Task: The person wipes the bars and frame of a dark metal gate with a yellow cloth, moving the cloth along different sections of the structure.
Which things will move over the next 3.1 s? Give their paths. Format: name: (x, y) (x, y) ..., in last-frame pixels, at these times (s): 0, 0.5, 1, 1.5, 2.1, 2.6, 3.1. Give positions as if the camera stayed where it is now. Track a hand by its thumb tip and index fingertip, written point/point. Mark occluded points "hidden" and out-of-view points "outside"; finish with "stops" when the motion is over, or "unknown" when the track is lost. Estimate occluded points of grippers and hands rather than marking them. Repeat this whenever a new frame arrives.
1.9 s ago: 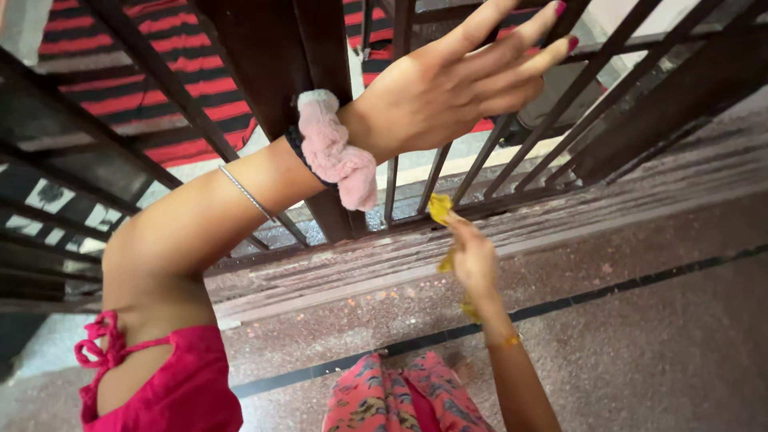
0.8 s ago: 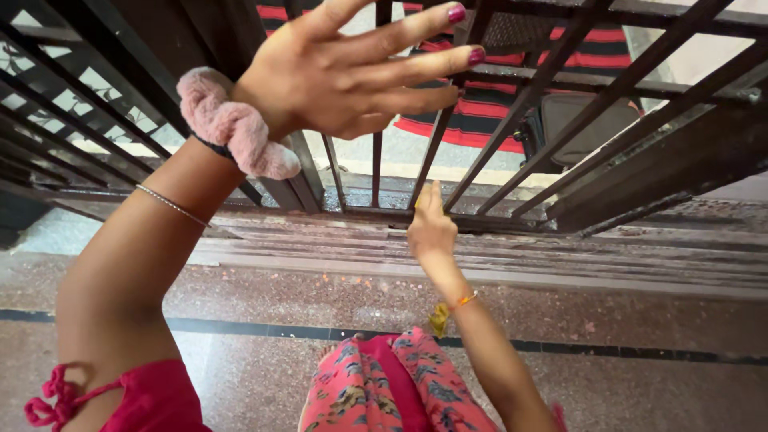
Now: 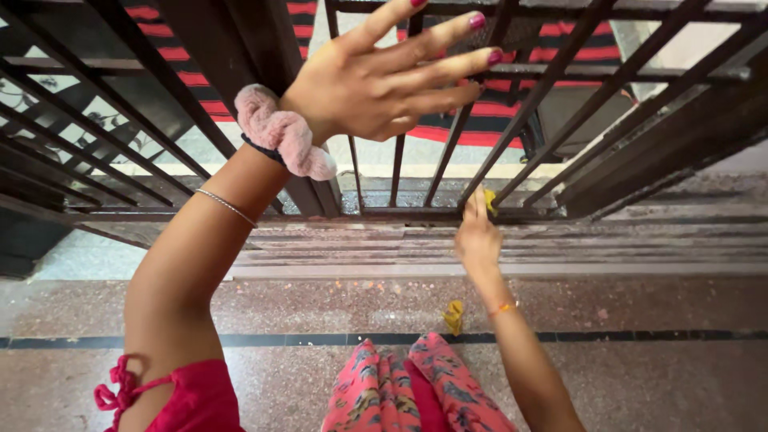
yellow cloth: (488, 202) (507, 215) (506, 180) (514, 177) (519, 196) (521, 205) (678, 72)
left hand: (408, 102)/(456, 83) (402, 78)/(451, 55) (412, 68)/(450, 61) (396, 66)/(436, 39) (376, 63)/(407, 34) (372, 66)/(410, 28) (364, 67)/(399, 32)
right hand: (466, 226)/(469, 193) (510, 221)/(507, 202) (493, 206)/(496, 181) (498, 205)/(497, 190) (530, 194)/(526, 175) (530, 200)/(536, 188) (688, 60)/(725, 34)

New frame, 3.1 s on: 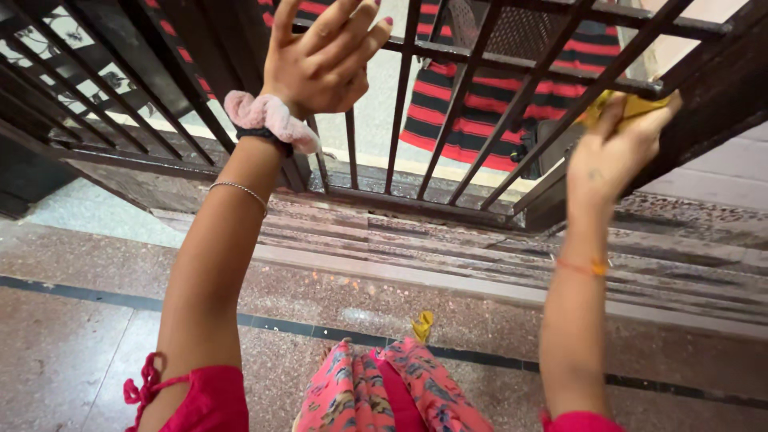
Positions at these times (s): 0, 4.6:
yellow cloth: (622, 109) (559, 239)
right hand: (630, 100)/(663, 81) (560, 246)/(558, 237)

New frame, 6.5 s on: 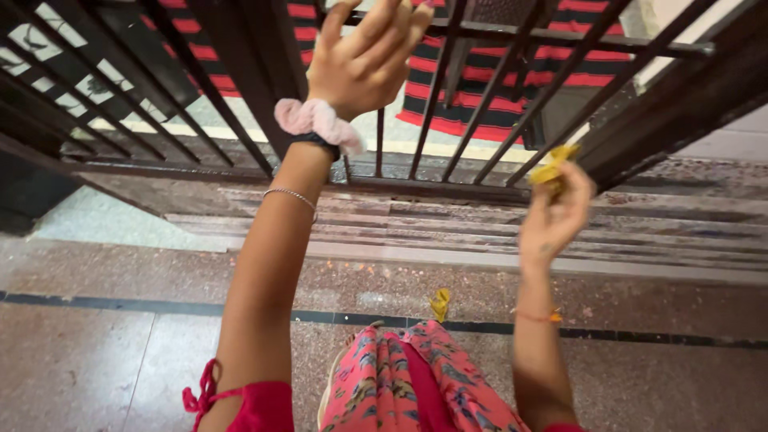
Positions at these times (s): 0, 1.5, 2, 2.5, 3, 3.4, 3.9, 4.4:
yellow cloth: (552, 169) (525, 169) (525, 186) (569, 66) (547, 105) (498, 157) (494, 190) (536, 60)
left hand: (384, 48)/(416, 9) (382, 35)/outside (386, 34)/outside (379, 38)/(413, 1) (388, 35)/outside (389, 25)/outside (403, 29)/outside (408, 30)/outside
right hand: (540, 183)/(558, 164) (519, 164)/(525, 162) (526, 185)/(537, 171) (567, 62)/(559, 56) (532, 102)/(519, 106) (490, 152)/(484, 154) (492, 193)/(500, 176) (524, 58)/(515, 50)

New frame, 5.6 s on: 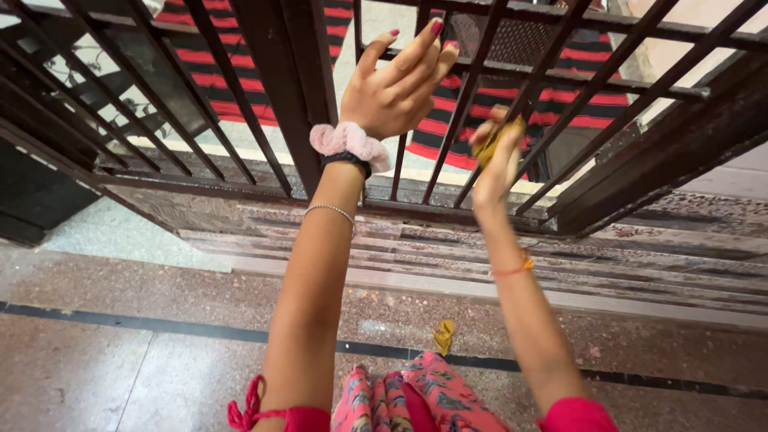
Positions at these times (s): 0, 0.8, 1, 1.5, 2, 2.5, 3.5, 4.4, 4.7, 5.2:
yellow cloth: (498, 142) (502, 150) (521, 124) (514, 129) (479, 162) (497, 124) (482, 142) (420, 217) (410, 133) (443, 110)
left hand: (419, 82)/(446, 45) (465, 106)/(461, 67) (464, 107)/(462, 70) (461, 114)/(454, 81) (443, 141)/(438, 119) (436, 132)/(426, 115) (433, 132)/(424, 116) (415, 214)/(438, 218) (397, 127)/(404, 126) (444, 113)/(430, 92)
right hand: (517, 130)/(496, 113) (493, 142)/(482, 144) (519, 119)/(500, 121) (507, 123)/(492, 126) (474, 151)/(466, 155) (487, 119)/(473, 125) (470, 135)/(461, 135) (427, 241)/(420, 194) (503, 112)/(516, 85) (483, 126)/(475, 123)

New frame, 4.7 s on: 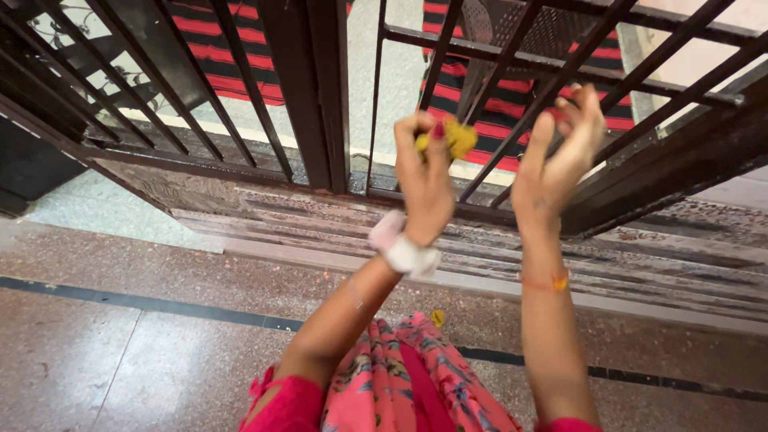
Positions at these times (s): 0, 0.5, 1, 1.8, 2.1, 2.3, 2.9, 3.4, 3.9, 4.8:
yellow cloth: (449, 138) (480, 118) (478, 129) (480, 125) (454, 173) (449, 191) (415, 137) (445, 142) (460, 101) (361, 149)
left hand: (437, 132)/(441, 131) (481, 121)/(468, 99) (474, 119)/(470, 105) (476, 132)/(475, 108) (451, 180)/(451, 168) (438, 199)/(445, 184) (425, 154)/(404, 125) (441, 145)/(433, 131) (461, 110)/(444, 85) (381, 152)/(357, 141)
right hand: (546, 124)/(556, 99) (514, 135)/(501, 131) (518, 135)/(500, 134) (520, 134)/(504, 135) (528, 133)/(509, 136) (536, 134)/(518, 137) (540, 142)/(520, 146) (541, 145)/(523, 149) (541, 144)/(523, 152) (534, 139)/(515, 145)

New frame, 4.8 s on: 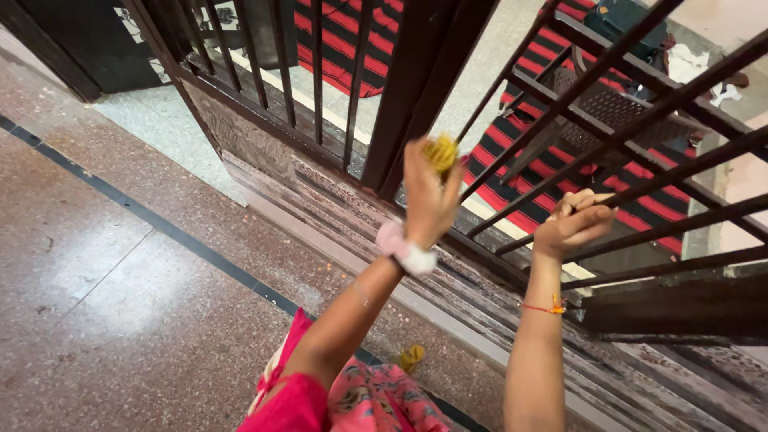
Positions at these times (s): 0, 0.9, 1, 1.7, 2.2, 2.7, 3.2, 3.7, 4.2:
yellow cloth: (440, 154) (458, 149) (457, 152) (446, 171) (410, 107) hidden hidden hidden hidden
left hand: (458, 164)/(440, 146) (464, 155)/(460, 125) (466, 155)/(461, 129) (450, 176)/(445, 157) (423, 132)/(409, 99) (412, 117)/(441, 100) (378, 160)/(399, 151) (390, 150)/(415, 143) (371, 207)/(389, 205)
right hand: (610, 209)/(585, 209) (610, 220)/(586, 218) (613, 220)/(587, 219) (612, 222)/(586, 218) (612, 226)/(586, 227) (619, 236)/(594, 234) (619, 249)/(598, 245) (613, 247)/(591, 246) (623, 238)/(600, 238)

